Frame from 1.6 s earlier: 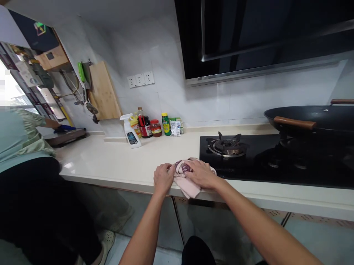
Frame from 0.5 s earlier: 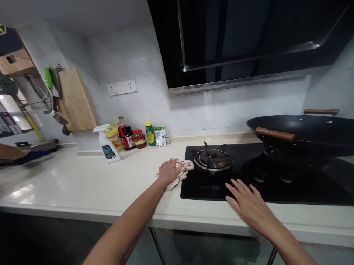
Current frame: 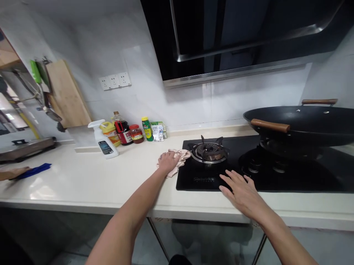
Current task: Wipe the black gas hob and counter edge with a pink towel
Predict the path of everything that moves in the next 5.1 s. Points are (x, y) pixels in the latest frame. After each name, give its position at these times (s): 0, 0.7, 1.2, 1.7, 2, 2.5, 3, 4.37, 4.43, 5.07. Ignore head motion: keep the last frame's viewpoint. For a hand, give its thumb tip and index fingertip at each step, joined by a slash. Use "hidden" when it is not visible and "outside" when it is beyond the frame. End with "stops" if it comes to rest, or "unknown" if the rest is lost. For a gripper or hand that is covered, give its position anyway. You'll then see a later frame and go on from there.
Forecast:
pink towel with purple band: (175, 160) (166, 170) (163, 158) (134, 170) (161, 172) (129, 186) (138, 191) (138, 198) (138, 198) (193, 209)
left hand: (179, 155)/(176, 154) (171, 166)/(169, 161) (166, 153)/(164, 151) (141, 163)/(136, 162) (166, 167)/(161, 163) (132, 181)/(132, 177) (141, 187)/(139, 184) unknown

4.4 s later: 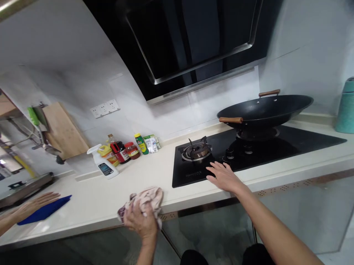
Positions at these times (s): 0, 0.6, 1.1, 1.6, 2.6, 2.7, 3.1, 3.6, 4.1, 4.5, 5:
pink towel with purple band: (143, 205) (192, 202) (176, 189) (181, 167) (194, 185) (194, 186) (193, 189) (193, 189) (193, 189) (193, 189) (198, 189)
left hand: (144, 205)/(139, 198) (190, 209)/(187, 195) (176, 177)/(174, 176) (181, 160)/(178, 160) (198, 185)/(195, 177) (198, 188)/(194, 177) (162, 184)/(163, 179) (162, 187)/(162, 183) stops

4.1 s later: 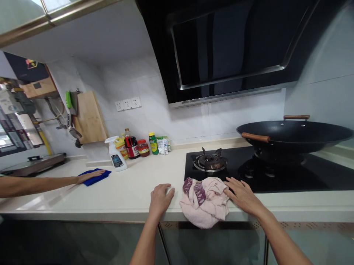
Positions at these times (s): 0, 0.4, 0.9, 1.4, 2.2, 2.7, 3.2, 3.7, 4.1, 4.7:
pink towel with purple band: (205, 201) (205, 201) (209, 201) (244, 193) (233, 197) (218, 201) (218, 204) (251, 205) (205, 211) (204, 211)
right hand: (224, 190)/(222, 184) (216, 184)/(214, 175) (202, 198)/(201, 190) (236, 182)/(240, 182) (228, 187)/(227, 182) (211, 196)/(212, 192) (213, 200)/(215, 194) (244, 200)/(246, 197) (200, 223)/(199, 208) (194, 221)/(191, 204)

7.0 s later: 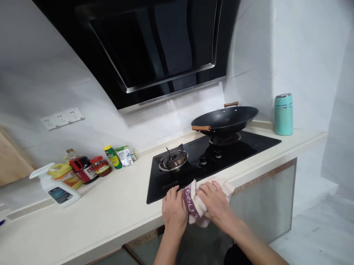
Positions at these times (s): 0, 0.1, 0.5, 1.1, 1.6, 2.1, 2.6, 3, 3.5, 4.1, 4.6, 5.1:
pink towel with purple band: (205, 200) (215, 197) (245, 184) (207, 202) (246, 184) (225, 195) (221, 196) (226, 193) (231, 170) (232, 170) (221, 175) (202, 187)
left hand: (181, 196)/(183, 190) (182, 195)/(183, 191) (182, 195)/(184, 192) (181, 197)/(184, 191) (183, 196)/(184, 192) (189, 211)/(188, 198) (189, 213)/(189, 199) (193, 209)/(189, 198) stops
right hand: (201, 208)/(196, 194) (211, 201)/(206, 190) (244, 185)/(236, 174) (201, 207)/(196, 194) (241, 184)/(236, 175) (214, 195)/(213, 186) (215, 197)/(211, 189) (218, 190)/(219, 184) (219, 160)/(227, 150) (218, 162)/(220, 157) (207, 167)/(211, 162) (190, 184)/(187, 176)

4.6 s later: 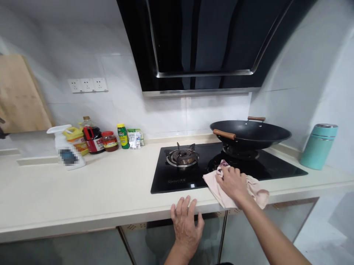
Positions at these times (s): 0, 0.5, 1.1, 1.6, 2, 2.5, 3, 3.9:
pink towel with purple band: (232, 186) (210, 192) (200, 189) (197, 175) (202, 182) (200, 165) (190, 179) (188, 182)
right hand: (219, 174)/(223, 170) (199, 185)/(196, 177) (187, 183)/(185, 177) (188, 170)/(188, 165) (196, 179)/(195, 172) (198, 167)/(197, 161) (186, 181)/(185, 176) (185, 186)/(184, 181)

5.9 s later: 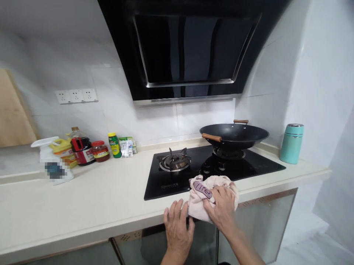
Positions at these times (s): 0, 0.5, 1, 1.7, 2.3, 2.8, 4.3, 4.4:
pink towel with purple band: (212, 196) (212, 196) (211, 195) (207, 196) (179, 202) (203, 199) (198, 191) (200, 188)
left hand: (188, 215)/(187, 204) (186, 219)/(187, 206) (150, 218)/(151, 209) (146, 221)/(149, 211) (146, 221)/(149, 211) (146, 223)/(149, 212) stops
right hand: (206, 199)/(207, 194) (207, 198)/(209, 193) (205, 197)/(207, 193) (204, 198)/(205, 193) (174, 201)/(177, 199) (198, 194)/(201, 195) (196, 186)/(198, 183) (197, 183)/(201, 181)

